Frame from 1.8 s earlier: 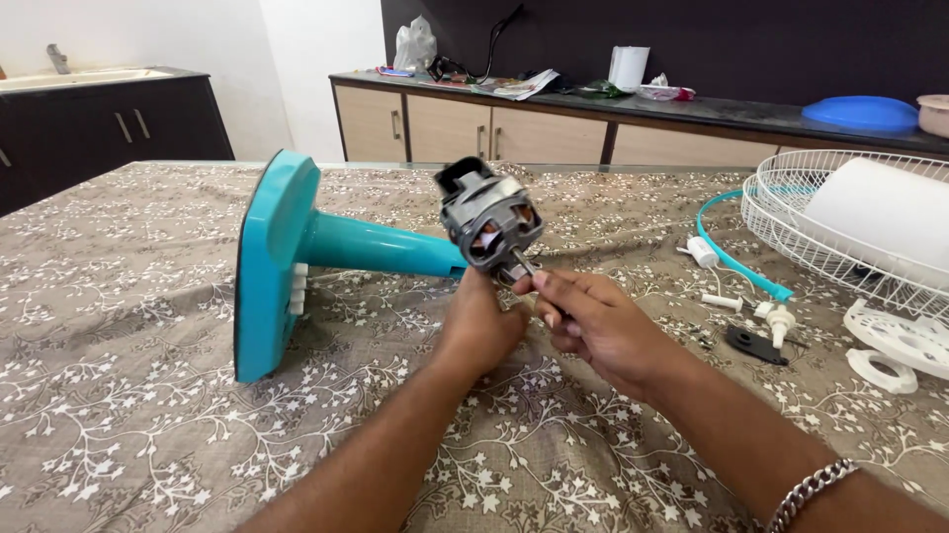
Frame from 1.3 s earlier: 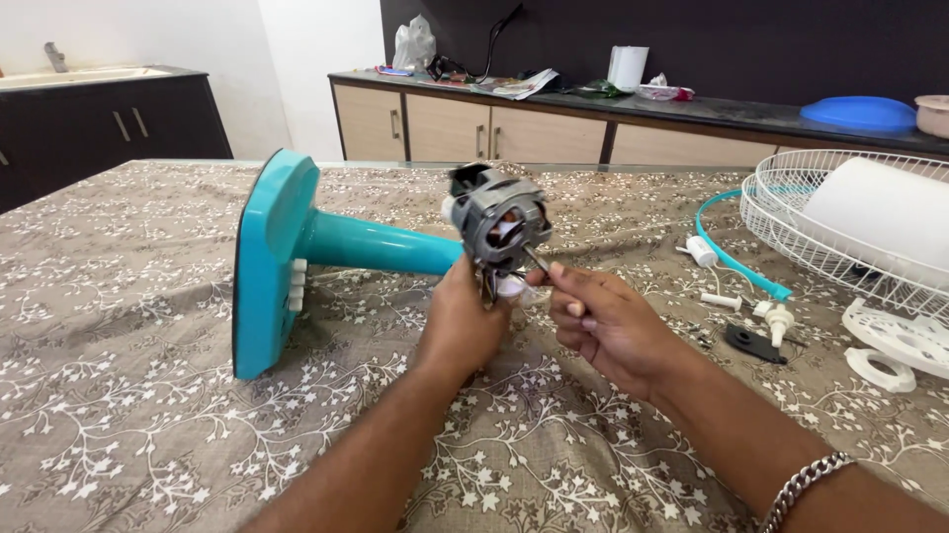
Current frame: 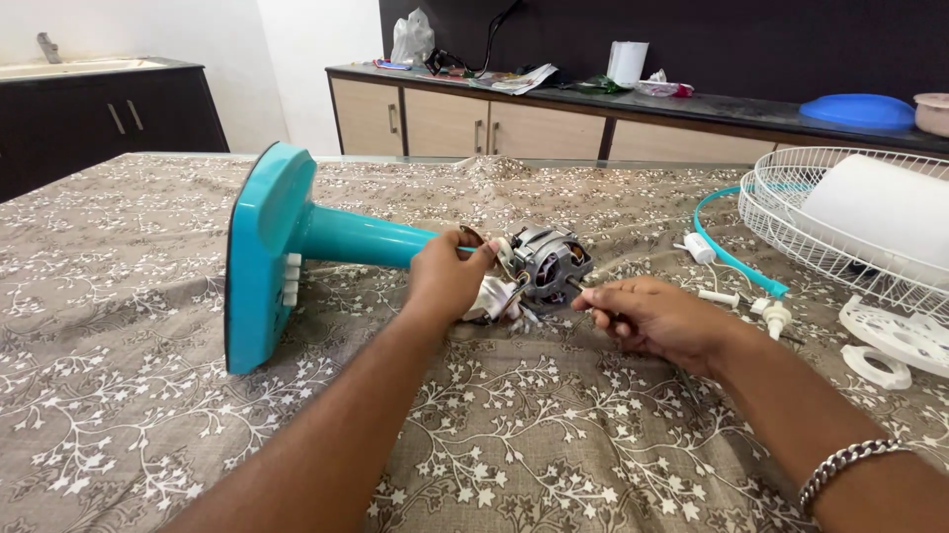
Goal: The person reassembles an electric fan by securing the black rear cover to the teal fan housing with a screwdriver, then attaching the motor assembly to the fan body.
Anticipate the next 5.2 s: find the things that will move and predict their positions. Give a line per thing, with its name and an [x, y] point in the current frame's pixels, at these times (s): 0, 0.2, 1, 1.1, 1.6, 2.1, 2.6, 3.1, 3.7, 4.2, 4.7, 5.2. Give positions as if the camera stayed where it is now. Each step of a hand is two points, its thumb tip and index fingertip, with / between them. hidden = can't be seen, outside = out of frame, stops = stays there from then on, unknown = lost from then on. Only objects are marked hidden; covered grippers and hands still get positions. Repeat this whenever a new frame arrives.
fan motor assembly with white bracket: [546, 269] [549, 276] [553, 271] [542, 272] [548, 265] [537, 298] [530, 305] [525, 295] [528, 304] [528, 311] stops
left hand: [497, 244]/[477, 249] [502, 256]/[487, 263] [530, 237]/[519, 245] [515, 242]/[503, 236] [565, 236]/[574, 190] [549, 260]/[549, 254] [540, 269]/[527, 250] [542, 266]/[523, 238] [534, 274]/[527, 257] [532, 262]/[538, 250] [553, 291]/[544, 270] [557, 294]/[541, 269]
right hand: [592, 293]/[576, 311] [578, 320]/[586, 348] [547, 292]/[588, 227] [537, 300]/[585, 221] [506, 306]/[552, 233] [555, 306]/[568, 244] [555, 303]/[566, 241] [568, 293]/[583, 255] [558, 292]/[560, 247] [556, 292]/[571, 252] [561, 292]/[579, 250] [563, 292]/[562, 245]

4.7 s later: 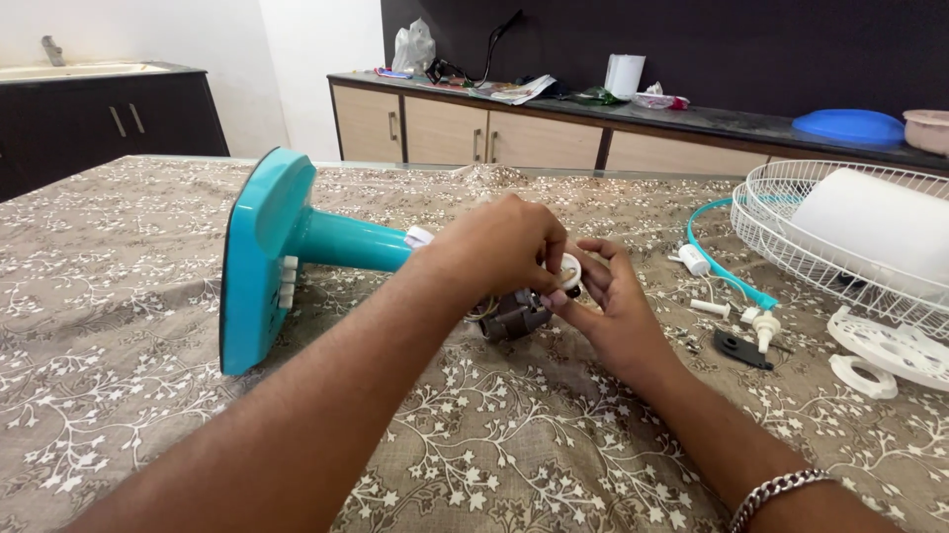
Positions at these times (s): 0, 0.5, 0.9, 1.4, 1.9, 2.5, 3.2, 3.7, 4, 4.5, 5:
small metal screw: hidden hidden hidden hidden hidden hidden hidden hidden [694, 319] [682, 283] [665, 228]
left hand: [549, 295]/[541, 274] [554, 298]/[538, 273] [557, 295]/[550, 278] [565, 301]/[549, 263] [560, 293]/[563, 233] [574, 298]/[554, 259] [575, 297]/[570, 261] [576, 299]/[565, 266] stops
right hand: [557, 296]/[576, 255] [559, 296]/[559, 249] [562, 298]/[557, 258] [568, 302]/[566, 253] [570, 301]/[564, 248] [576, 306]/[565, 250] [712, 313]/[707, 305] [696, 330]/[700, 322] [698, 322]/[703, 323] [688, 292]/[685, 293] [681, 238]/[661, 237]

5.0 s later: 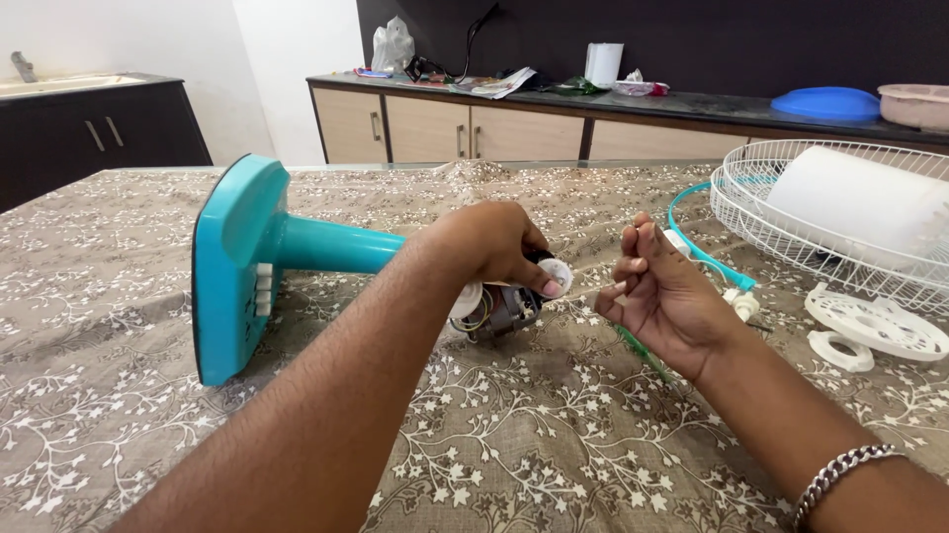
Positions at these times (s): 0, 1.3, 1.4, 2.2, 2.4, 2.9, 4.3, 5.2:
left hand: [555, 301]/[547, 260] [515, 316]/[515, 281] [514, 316]/[518, 284] [527, 308]/[539, 277] [528, 307]/[540, 277] [534, 301]/[542, 267] [534, 295]/[538, 280] [529, 299]/[536, 275]
right hand: [655, 229]/[636, 229] [548, 308]/[567, 277] [544, 308]/[566, 264] [540, 320]/[564, 279] [537, 317]/[562, 277] [550, 311]/[553, 267] [543, 304]/[558, 262] [544, 303]/[556, 263]

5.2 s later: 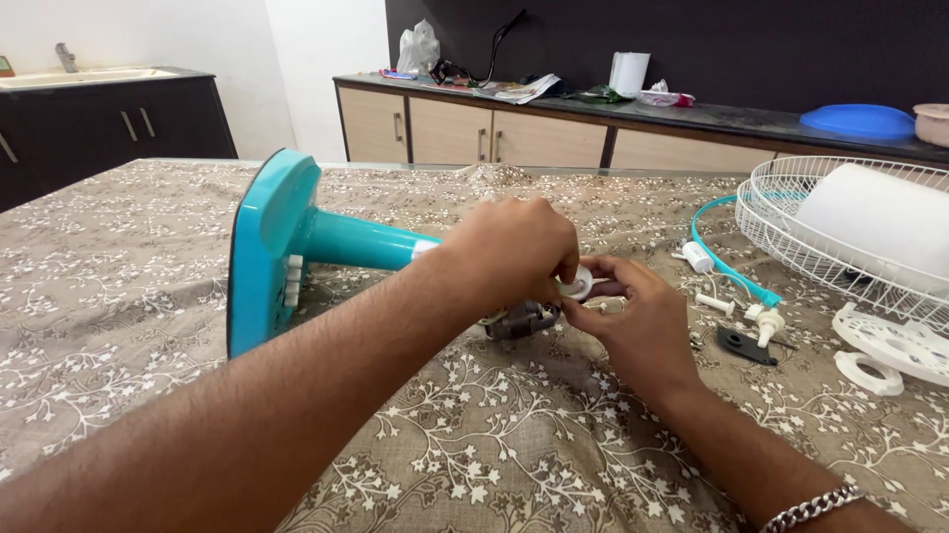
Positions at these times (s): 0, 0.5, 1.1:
right hand: [567, 305]/[581, 266] [568, 310]/[586, 269] [591, 302]/[591, 276]

